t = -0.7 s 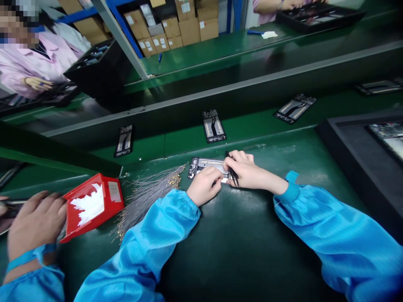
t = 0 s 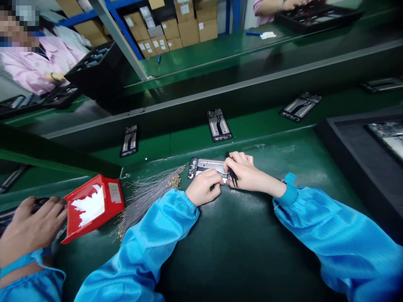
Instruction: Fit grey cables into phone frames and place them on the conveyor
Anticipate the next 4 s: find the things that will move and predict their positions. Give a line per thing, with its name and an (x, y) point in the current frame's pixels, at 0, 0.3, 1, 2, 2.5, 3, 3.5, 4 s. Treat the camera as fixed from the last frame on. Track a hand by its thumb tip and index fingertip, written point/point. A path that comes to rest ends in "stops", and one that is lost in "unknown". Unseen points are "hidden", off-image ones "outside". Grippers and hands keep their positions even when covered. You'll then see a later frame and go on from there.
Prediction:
black phone frame with silver interior: (212, 171) (212, 171) (212, 171) (228, 176) (201, 129) (216, 129) stops
black phone frame with silver interior: (301, 107) (301, 107) (301, 107) (330, 96) (302, 109) (314, 119) (348, 113) hidden
black phone frame with silver interior: (219, 125) (219, 125) (219, 125) (219, 125) (219, 125) (278, 115) (302, 123) (292, 121)
left hand: (218, 184)/(223, 187) (218, 183)/(223, 186) (218, 184)/(224, 186) (215, 189)/(224, 169) (222, 128)/(219, 120) (258, 133)/(257, 128) (256, 137)/(259, 130) (283, 133)/(273, 132)
right hand: (226, 180)/(227, 172) (226, 176)/(228, 171) (224, 174)/(226, 170) (299, 103)/(302, 99) (269, 126)/(274, 110) (267, 134)/(272, 123) (295, 129)/(295, 126) (375, 158)/(375, 155)

